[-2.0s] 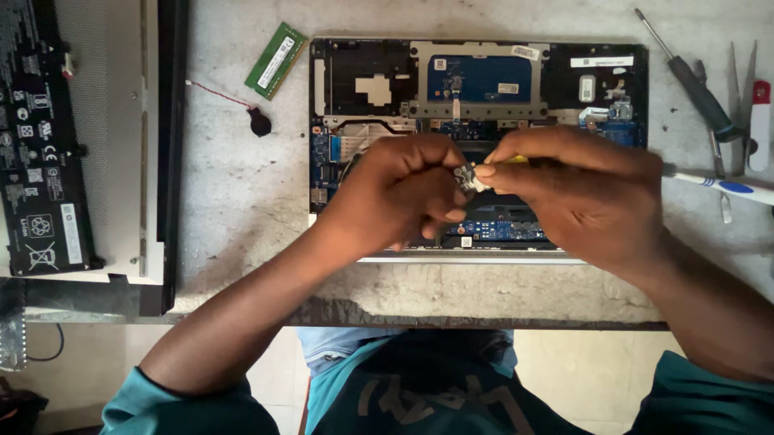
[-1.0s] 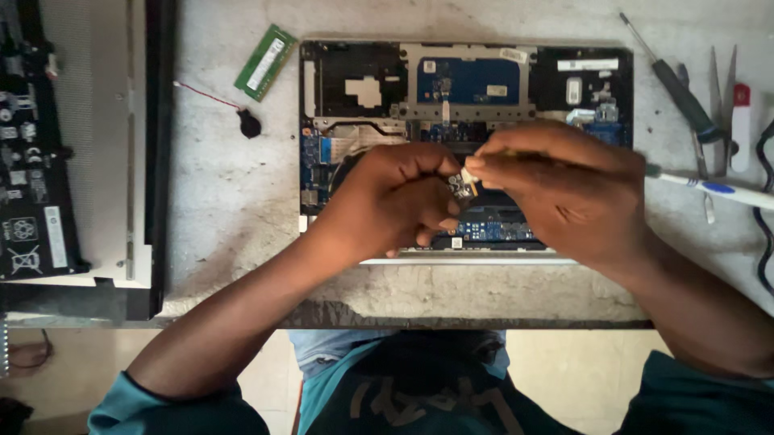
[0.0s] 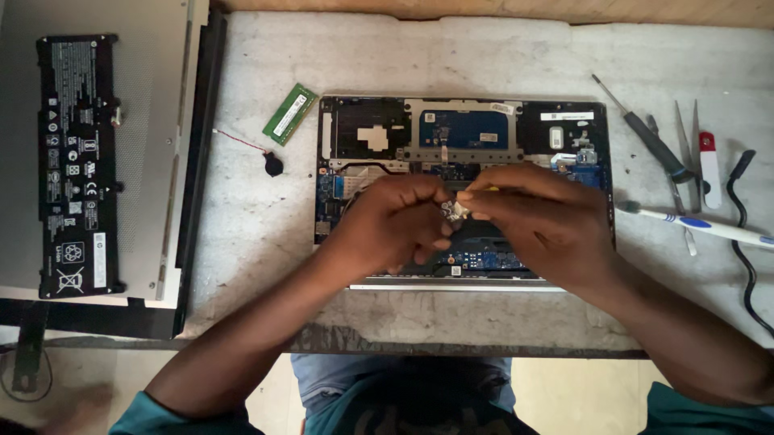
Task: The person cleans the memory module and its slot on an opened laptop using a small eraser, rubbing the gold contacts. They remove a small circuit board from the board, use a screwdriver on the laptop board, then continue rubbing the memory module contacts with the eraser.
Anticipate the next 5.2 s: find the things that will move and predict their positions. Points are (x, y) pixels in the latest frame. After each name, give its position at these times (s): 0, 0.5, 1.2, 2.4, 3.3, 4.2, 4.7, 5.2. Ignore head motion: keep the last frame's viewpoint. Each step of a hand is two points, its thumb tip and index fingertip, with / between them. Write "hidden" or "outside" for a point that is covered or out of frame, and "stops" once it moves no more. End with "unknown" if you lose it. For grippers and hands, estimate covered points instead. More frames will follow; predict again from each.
small white eraser with yellow and teal sleeve: (466, 205) (468, 205) (466, 205) (463, 211) (465, 214) (455, 221) (475, 198) (467, 205)
black M.2 SSD module with white label: (450, 210) (450, 210) (454, 217) (441, 197) (450, 217) (438, 204) (451, 200) (449, 201)
left hand: (439, 218)/(444, 224) (436, 221)/(443, 227) (442, 224)/(455, 228) (422, 208)/(439, 210) (443, 203)/(440, 216) (422, 192)/(424, 205) (433, 198)/(442, 196) (429, 195)/(443, 196)
right hand: (484, 212)/(465, 200) (480, 213)/(467, 198) (483, 211)/(467, 195) (483, 216)/(466, 205) (479, 224)/(473, 211) (466, 234)/(459, 215) (489, 200)/(482, 187) (477, 210)/(473, 192)

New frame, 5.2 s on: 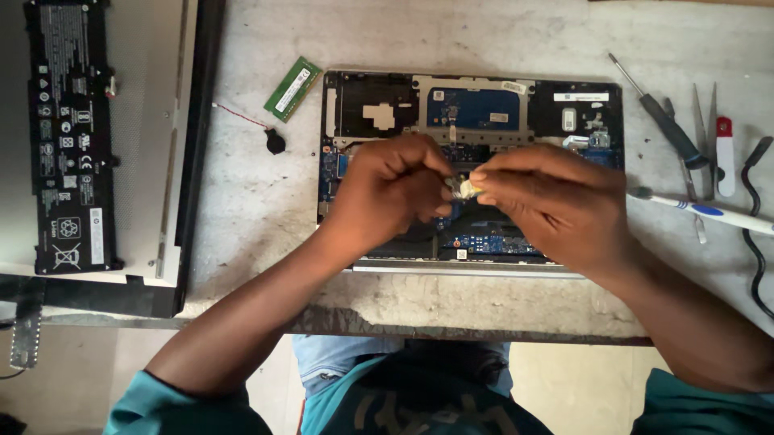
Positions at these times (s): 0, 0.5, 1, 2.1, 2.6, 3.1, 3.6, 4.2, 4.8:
black M.2 SSD module with white label: (455, 185) (458, 192) (452, 182) (459, 195) (454, 185) (455, 184) (457, 188) (464, 199) (463, 204)
left hand: (433, 178)/(448, 180) (441, 182)/(449, 188) (432, 174)/(443, 180) (438, 187)/(450, 191) (433, 179)/(444, 183) (435, 171)/(446, 177) (439, 179)/(448, 184) (445, 188)/(454, 192) (447, 189)/(460, 195)

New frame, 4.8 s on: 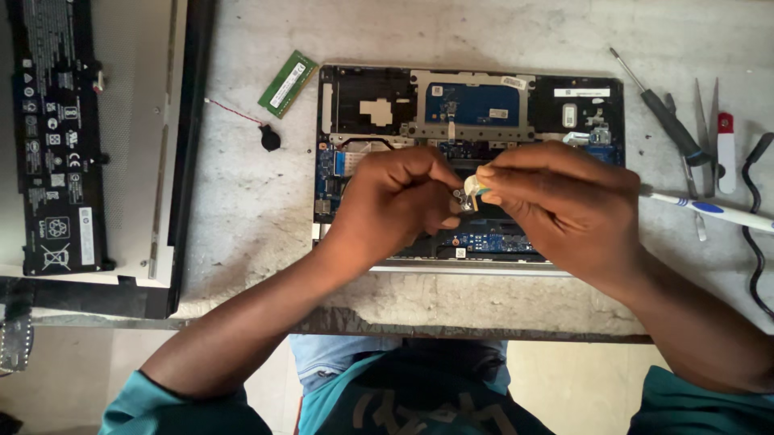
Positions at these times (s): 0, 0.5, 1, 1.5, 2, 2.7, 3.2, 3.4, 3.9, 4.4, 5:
small white eraser with yellow and teal sleeve: (478, 186) (469, 180) (547, 149) (558, 213) hidden hidden hidden hidden hidden (548, 167) (501, 171)
black M.2 SSD module with white label: (462, 201) (452, 181) (461, 188) (470, 219) (529, 223) (494, 262) (467, 228) (461, 230) (426, 242) (427, 160) (425, 153)
left hand: (446, 186)/(458, 192) (422, 170)/(436, 176) (433, 216)/(461, 172) (451, 235)/(450, 218) (417, 199)/(398, 137) (450, 253)/(490, 185) (459, 252)/(475, 207) (455, 252)/(465, 219) (430, 279)/(425, 221) (427, 169)/(425, 145) (424, 148)/(388, 119)
right hand: (490, 189)/(484, 172) (477, 190)/(476, 172) (546, 163)/(553, 131) (502, 250)/(512, 192) (569, 256)/(548, 281) (532, 290)/(540, 296) (506, 265)/(504, 272) (507, 272)/(509, 283) (554, 251)/(580, 244) (538, 197)/(536, 161) (492, 187)/(496, 151)

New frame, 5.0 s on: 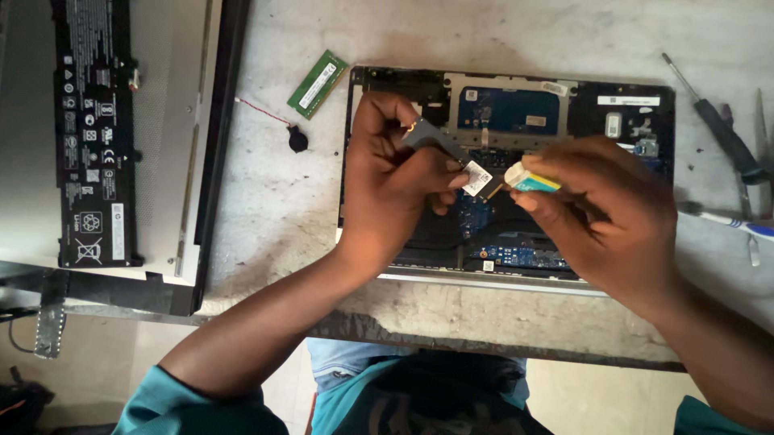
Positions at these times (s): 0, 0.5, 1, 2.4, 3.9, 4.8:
small white eraser with yellow and teal sleeve: (532, 180) (532, 181) (513, 211) (506, 238) (516, 276) (489, 245)
black M.2 SSD module with white label: (452, 158) (473, 191) (478, 225) (474, 249) (485, 278) (464, 265)
left hand: (452, 153)/(416, 123) (469, 179)/(474, 177) (484, 208)/(480, 197) (474, 214)/(484, 214) (479, 255)/(494, 246) (469, 236)/(483, 228)
right hand: (522, 196)/(529, 159) (520, 201)/(524, 156) (510, 232)/(512, 187) (522, 265)/(504, 239) (529, 299)/(507, 278) (509, 268)/(478, 269)

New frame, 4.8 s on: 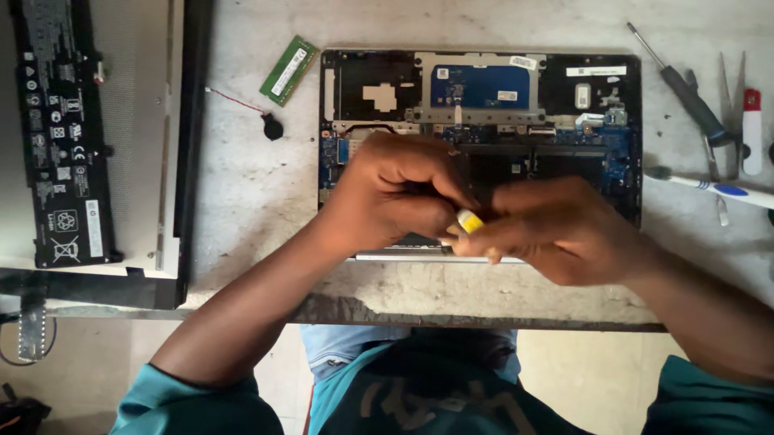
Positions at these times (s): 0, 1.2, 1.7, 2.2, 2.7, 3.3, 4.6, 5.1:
small white eraser with yellow and teal sleeve: (472, 224) (445, 150) (446, 158) (458, 167) (466, 168) (489, 156) (484, 165) (474, 181)
black M.2 SSD module with white label: (447, 244) (424, 184) (426, 193) (434, 197) (443, 192) (425, 127) (420, 145) (420, 148)
left hand: (452, 215)/(464, 206) (407, 145)/(413, 143) (408, 155)/(416, 153) (422, 166)/(427, 162) (437, 167)/(437, 161) (427, 141)/(416, 125) (435, 155)/(438, 133) (437, 157)/(439, 137)
right hand: (493, 246)/(461, 247) outside/(556, 418) outside/(517, 415) (600, 178)/(522, 204) (507, 180)/(514, 144) (493, 172)/(492, 135) (496, 181)/(489, 146) (488, 193)/(476, 164)

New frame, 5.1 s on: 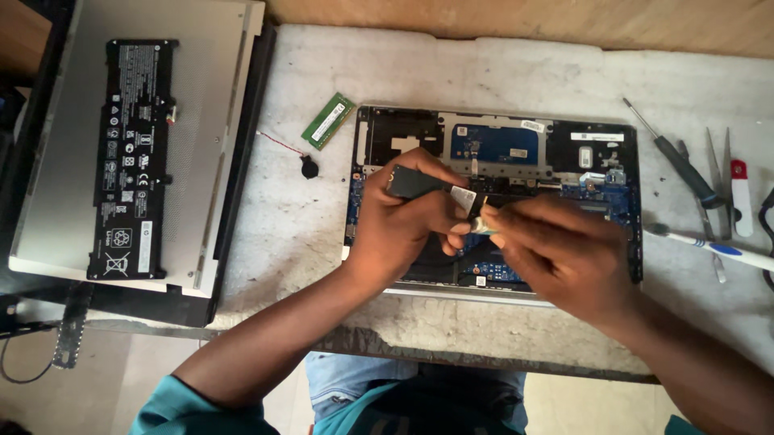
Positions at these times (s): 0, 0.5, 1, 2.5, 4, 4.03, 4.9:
small white eraser with yellow and teal sleeve: (485, 226) (512, 215) (490, 216) (493, 222) (500, 216) stops
black M.2 SSD module with white label: (437, 193) (433, 185) (434, 186) (469, 224) (473, 222) (472, 222) (474, 210)
left hand: (452, 202)/(454, 185) (445, 202)/(427, 164) (450, 190)/(431, 170) (464, 207)/(464, 232) (471, 216)/(472, 224) (472, 215)/(472, 225) (462, 205)/(466, 214)
right hand: (498, 239)/(488, 211) (517, 225)/(517, 193) (502, 226)/(495, 200) (501, 227)/(493, 206) (509, 221)/(505, 198) stops

